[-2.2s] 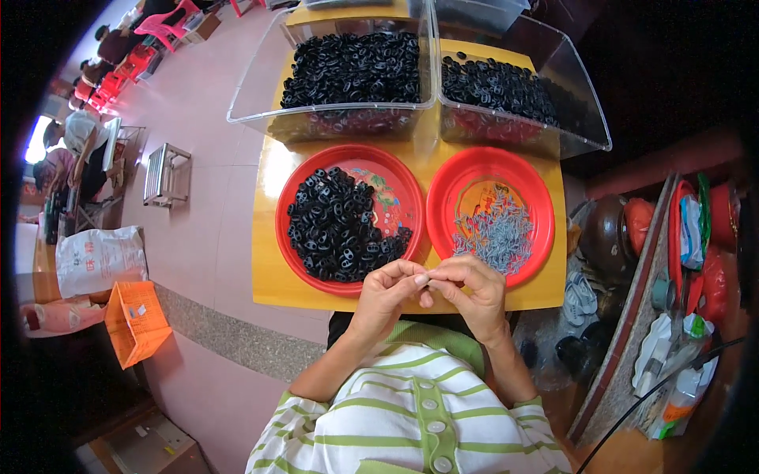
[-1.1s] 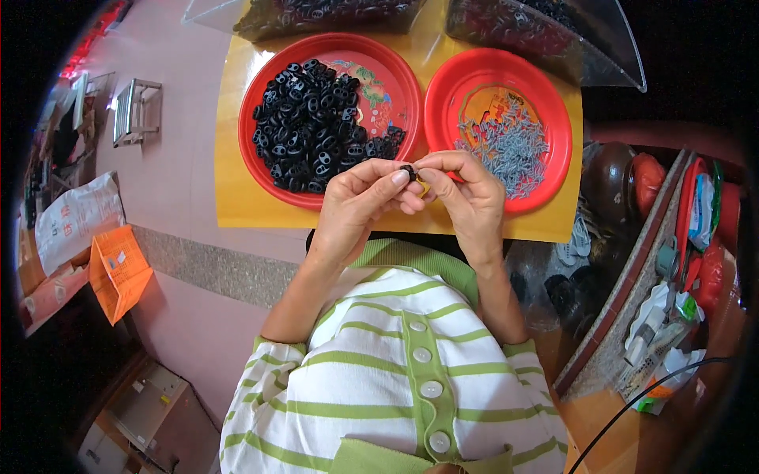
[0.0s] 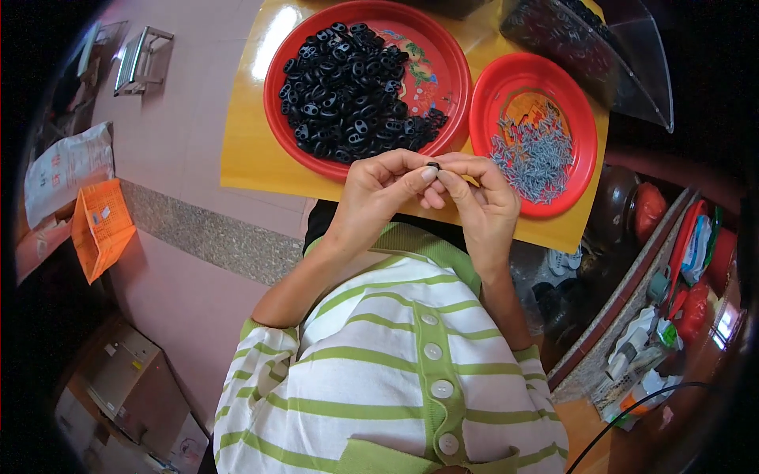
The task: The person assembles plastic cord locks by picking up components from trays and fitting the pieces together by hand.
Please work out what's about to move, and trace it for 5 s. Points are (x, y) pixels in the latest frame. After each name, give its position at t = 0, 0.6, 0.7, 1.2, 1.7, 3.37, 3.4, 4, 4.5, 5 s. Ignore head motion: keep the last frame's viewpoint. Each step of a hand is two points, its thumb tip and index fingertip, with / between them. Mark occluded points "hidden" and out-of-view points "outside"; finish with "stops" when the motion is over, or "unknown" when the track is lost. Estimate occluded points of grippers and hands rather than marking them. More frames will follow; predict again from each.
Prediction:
black plastic cord lock plunger: (433, 166) (406, 174) (409, 176) (403, 157) (405, 111) (438, 132) (438, 132) (442, 131) (440, 131) (441, 119)
black plastic cord lock housing: hidden (404, 105) (403, 107) (422, 92) (424, 103) (463, 131) (463, 131) (456, 129) (448, 129) (444, 129)
small metal spring: hidden (417, 176) (420, 176) (412, 159) hidden hidden hidden hidden hidden hidden
left hand: (428, 171)/(437, 171) (400, 177)/(411, 171) (401, 179)/(412, 173) (395, 161)/(407, 156) (401, 116)/(411, 107) (435, 135)/(439, 133) (435, 135)/(439, 133) (437, 136)/(444, 131) (436, 136)/(444, 134) (424, 124)/(435, 121)
right hand: (448, 174)/(447, 167) (402, 118)/(414, 99) (402, 117)/(414, 103) (434, 99)/(431, 86) (437, 112)/(430, 96) (475, 138)/(470, 121) (475, 139)/(470, 121) (467, 140)/(463, 122) (459, 138)/(453, 124) (440, 145)/(457, 119)

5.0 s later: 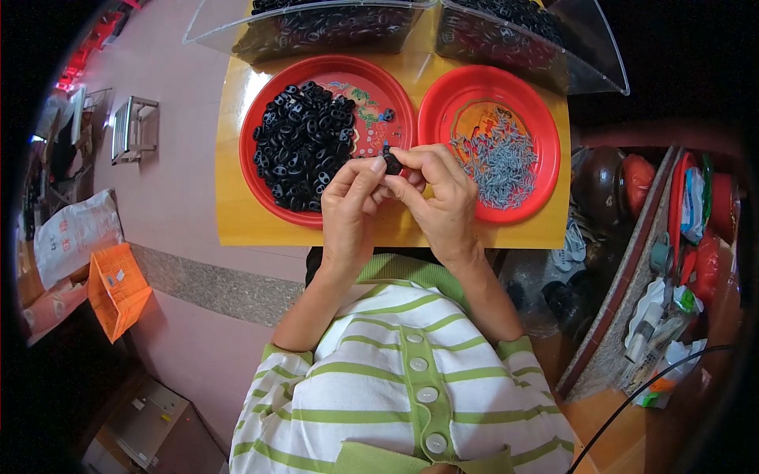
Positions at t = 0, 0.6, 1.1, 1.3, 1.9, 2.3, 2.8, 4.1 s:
black plastic cord lock plunger: (388, 156) (399, 200) (397, 189) (400, 171) hidden hidden hidden hidden
black plastic cord lock housing: (393, 165) (400, 200) (398, 189) (401, 170) hidden hidden hidden hidden
black plastic cord lock plunger: (388, 116) (388, 116) (388, 116) (388, 116) (388, 116) (388, 116) (390, 116) (382, 181)
left hand: (374, 164)/(384, 159) (393, 205)/(400, 186) (386, 188)/(395, 181) (387, 170)/(395, 153) (353, 116)/(355, 100) (375, 123)/(380, 109) (384, 124)/(389, 110) (377, 184)/(384, 170)
right hand: (393, 179)/(401, 153) (398, 214)/(404, 198) (392, 200)/(396, 193) (402, 178)/(401, 166) (492, 90)/(494, 85) (464, 119)/(467, 111) (451, 118)/(456, 111) (407, 182)/(408, 176)

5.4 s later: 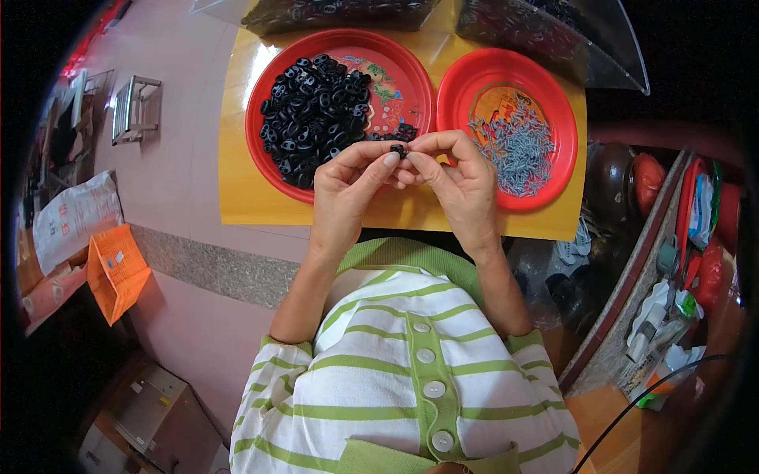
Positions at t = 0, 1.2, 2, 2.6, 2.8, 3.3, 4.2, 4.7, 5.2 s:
black plastic cord lock plunger: (397, 152) (387, 160) (376, 161) (377, 164) (357, 154) (368, 150) (367, 143) stops
black plastic cord lock housing: hidden hidden hidden (358, 123) (374, 127) (385, 136) stops
small metal spring: (406, 150) hidden (388, 162) (389, 165) (366, 155) (380, 150) hidden hidden hidden
left hand: (390, 157)/(400, 147) (381, 167)/(390, 155) (371, 167)/(378, 157) (375, 173)/(381, 159) (356, 162)/(360, 150) (367, 155)/(372, 144) stops
right hand: (420, 152)/(421, 149) (401, 162)/(405, 159) (378, 117)/(371, 105) (373, 130)/(372, 118) (389, 137)/(390, 123) (402, 144)/(397, 130) (400, 145)/(396, 131) stops

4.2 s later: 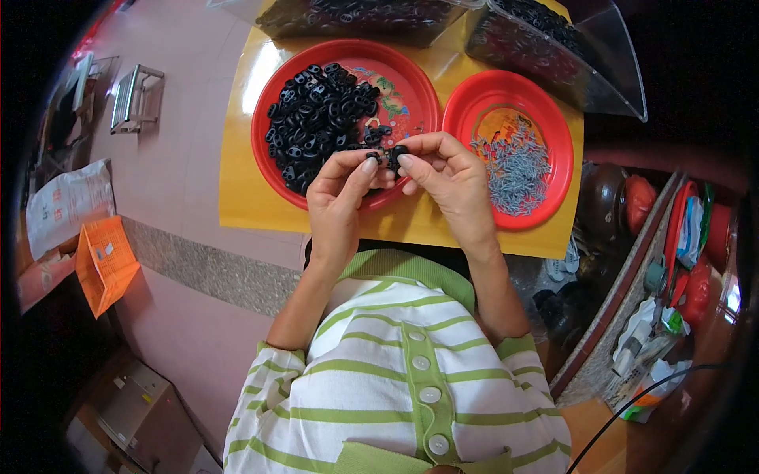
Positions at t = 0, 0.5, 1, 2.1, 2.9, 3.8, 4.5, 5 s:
black plastic cord lock plunger: (374, 156) (373, 159) (377, 157) (387, 158) (400, 166) (413, 188) hidden hidden
black plastic cord lock housing: (398, 152) (391, 155) (393, 154) (391, 158) (403, 168) (415, 188) hidden hidden
left hand: (367, 163)/(375, 156) (369, 167)/(374, 160) (371, 165)/(377, 158) (379, 165)/(389, 165) (387, 169)/(390, 144) (405, 192)/(409, 172) (375, 136)/(372, 125) (387, 145)/(390, 137)
right hand: (406, 161)/(402, 146) (403, 163)/(397, 149) (404, 163)/(398, 150) (404, 166)/(398, 151) (408, 187)/(420, 162) (413, 200)/(418, 186) (537, 97)/(538, 92) (485, 136)/(491, 137)

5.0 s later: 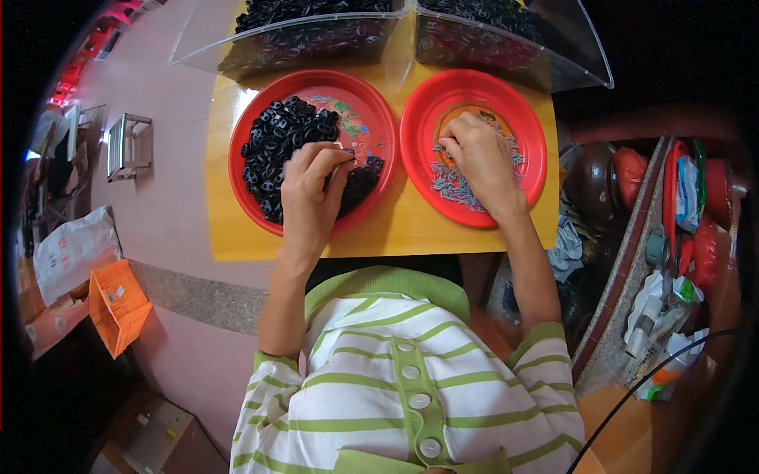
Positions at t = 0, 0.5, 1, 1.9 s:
black plastic cord lock plunger: (349, 153) (388, 199) (379, 186) (390, 177)
small metal spring: hidden hidden (433, 164) (398, 175)
left hand: (349, 166)/(350, 158) (383, 207)/(385, 194) (373, 193)/(382, 180) (380, 182)/(390, 177)
right hand: (448, 138)/(455, 138) (443, 132)/(451, 133) (439, 157)/(435, 151) (410, 176)/(406, 170)

